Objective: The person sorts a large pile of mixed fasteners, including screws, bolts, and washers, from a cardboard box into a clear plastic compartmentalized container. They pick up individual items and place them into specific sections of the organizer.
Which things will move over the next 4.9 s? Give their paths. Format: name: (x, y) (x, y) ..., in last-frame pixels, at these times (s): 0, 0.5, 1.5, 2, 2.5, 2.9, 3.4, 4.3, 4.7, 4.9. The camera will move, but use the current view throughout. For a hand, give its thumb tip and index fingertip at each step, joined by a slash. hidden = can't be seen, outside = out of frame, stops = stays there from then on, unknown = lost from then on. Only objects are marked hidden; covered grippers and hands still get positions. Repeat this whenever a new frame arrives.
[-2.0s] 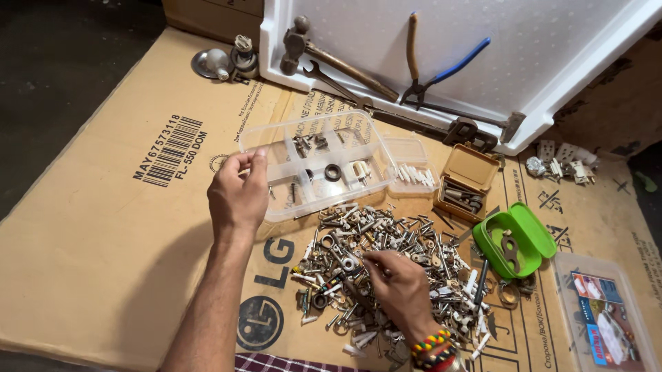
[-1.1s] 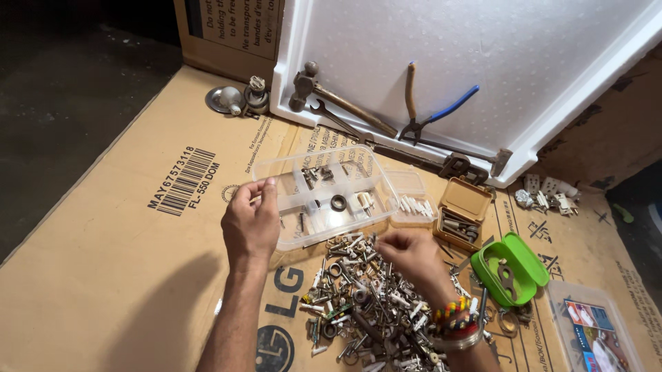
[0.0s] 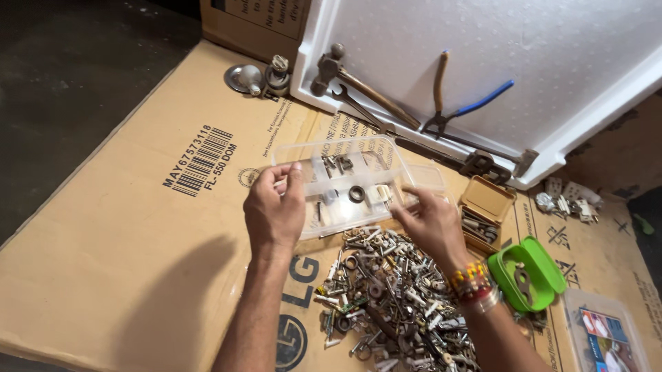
small white plastic piece: hidden hidden (489, 262) (538, 263) (514, 254) (514, 254) (514, 254) (514, 254) (514, 254) hidden
left hand: (297, 165)/(293, 172) (305, 173)/(296, 178) stops
right hand: (395, 210)/(403, 190) (401, 262)/(398, 248) (499, 261)/(497, 257) (538, 261)/(542, 254) (460, 283)/(461, 282) (463, 287)/(463, 282) (533, 285)/(533, 277) (550, 292)/(555, 286) (541, 285)/(541, 284) (550, 284)/(552, 287)

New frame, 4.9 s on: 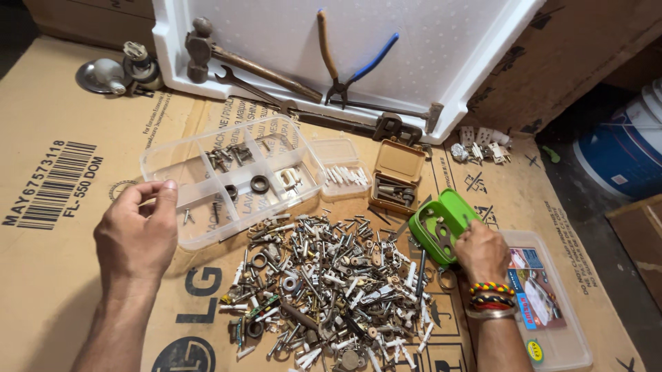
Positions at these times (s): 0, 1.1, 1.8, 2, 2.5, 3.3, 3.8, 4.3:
clear plastic compartment organizer: (234, 180) (222, 184) (229, 179) (228, 178) (220, 182) (227, 181) stops
long thin nail: hidden (365, 196) (386, 231) (384, 207) (365, 185) (331, 184) (340, 189) (355, 179)
right hand: (465, 234)/(467, 236) (376, 214)/(367, 200) (396, 243)/(393, 232) (394, 217)/(390, 212) (376, 185)/(374, 183) (332, 191)/(331, 194) (347, 191)/(344, 193) (387, 168)/(377, 171)

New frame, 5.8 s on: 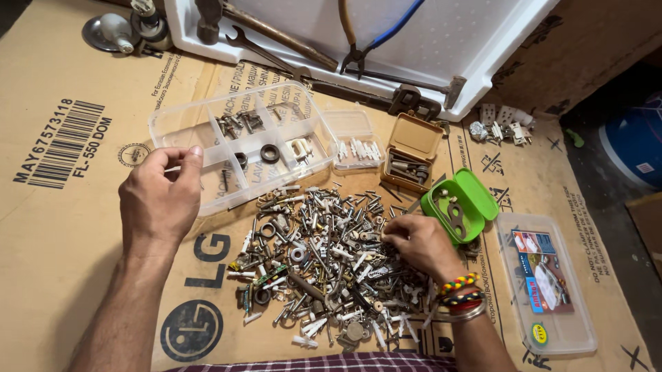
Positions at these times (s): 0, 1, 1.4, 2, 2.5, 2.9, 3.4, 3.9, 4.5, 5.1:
clear plastic compartment organizer: (245, 147) (245, 151) (235, 151) (238, 148) (244, 147) (248, 145) (239, 151) (227, 153) (216, 150) (224, 153)
long dark screw: hidden (274, 185) (209, 189) (209, 189) (209, 189) (209, 189) (209, 189) hidden hidden hidden
left hand: (197, 150)/(189, 158) (177, 144)/(176, 152) (169, 141)/(173, 152) (168, 139)/(165, 147) (175, 145)/(171, 154) (179, 143)/(174, 153) (166, 140)/(169, 148) (154, 136)/(161, 146) (152, 133)/(157, 143) (160, 137)/(167, 146)
right hand: (388, 237)/(387, 231) (289, 179)/(286, 172) (242, 160)/(238, 154) (415, 228)/(419, 222) (396, 214)/(390, 199) (393, 202)/(391, 203) (386, 189)/(384, 174) (240, 167)/(236, 165) (203, 172)/(214, 166) (271, 230)/(268, 220)

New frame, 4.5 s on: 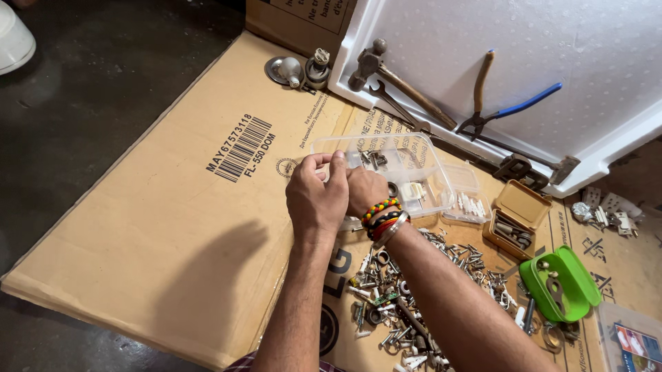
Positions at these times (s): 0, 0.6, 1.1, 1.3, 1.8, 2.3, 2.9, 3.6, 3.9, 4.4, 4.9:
small metal ring: hidden hidden (396, 260) (415, 217) (378, 194) stops
short metal bolt: hidden hidden hidden hidden hidden hidden hidden hidden (436, 256) (445, 209) (377, 155)
right hand: (336, 189)/(344, 186) (387, 254)/(385, 245) (386, 264)/(389, 249) (413, 225)/(417, 210) (381, 197)/(378, 185) (383, 199)/(375, 186) (393, 193)/(395, 191) (394, 264)/(394, 259) (440, 256)/(437, 249) (453, 215)/(447, 209) (379, 156)/(383, 154)

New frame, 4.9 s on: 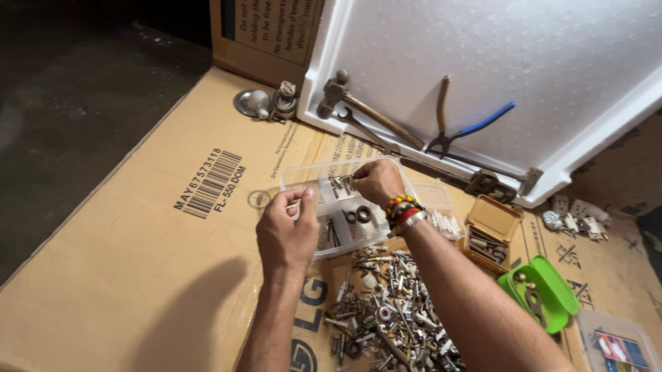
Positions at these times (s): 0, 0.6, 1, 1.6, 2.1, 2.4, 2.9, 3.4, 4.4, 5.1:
white wall plug: hidden hidden hidden (410, 262) (458, 215) (440, 215) hidden hidden hidden hidden
right hand: (352, 181)/(356, 178) (401, 243)/(403, 239) (386, 247)/(384, 243) (416, 266)/(415, 262) (463, 208)/(462, 203) (444, 210)/(445, 206) (472, 288)/(470, 280) (446, 268)/(445, 266) (317, 220)/(314, 213) (331, 280)/(327, 264)

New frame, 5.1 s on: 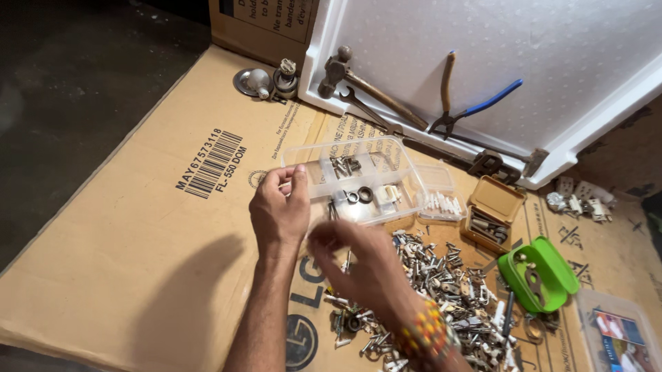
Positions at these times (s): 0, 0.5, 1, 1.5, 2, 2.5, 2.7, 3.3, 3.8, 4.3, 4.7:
white wall plug: hidden hidden hidden (399, 249) (421, 205) (436, 185) (434, 193) hidden hidden hidden hidden
long silver bolt: hidden hidden hidden hidden hidden hidden hidden hidden hidden (424, 276) (438, 257)
left hand: (300, 166)/(295, 174) (299, 172)/(293, 177) (301, 175)/(296, 180) (298, 171)/(293, 179) (300, 170)/(296, 177) (303, 171)/(299, 179) (303, 172)/(299, 181) (310, 179)/(302, 185) (311, 189)/(304, 190) stops

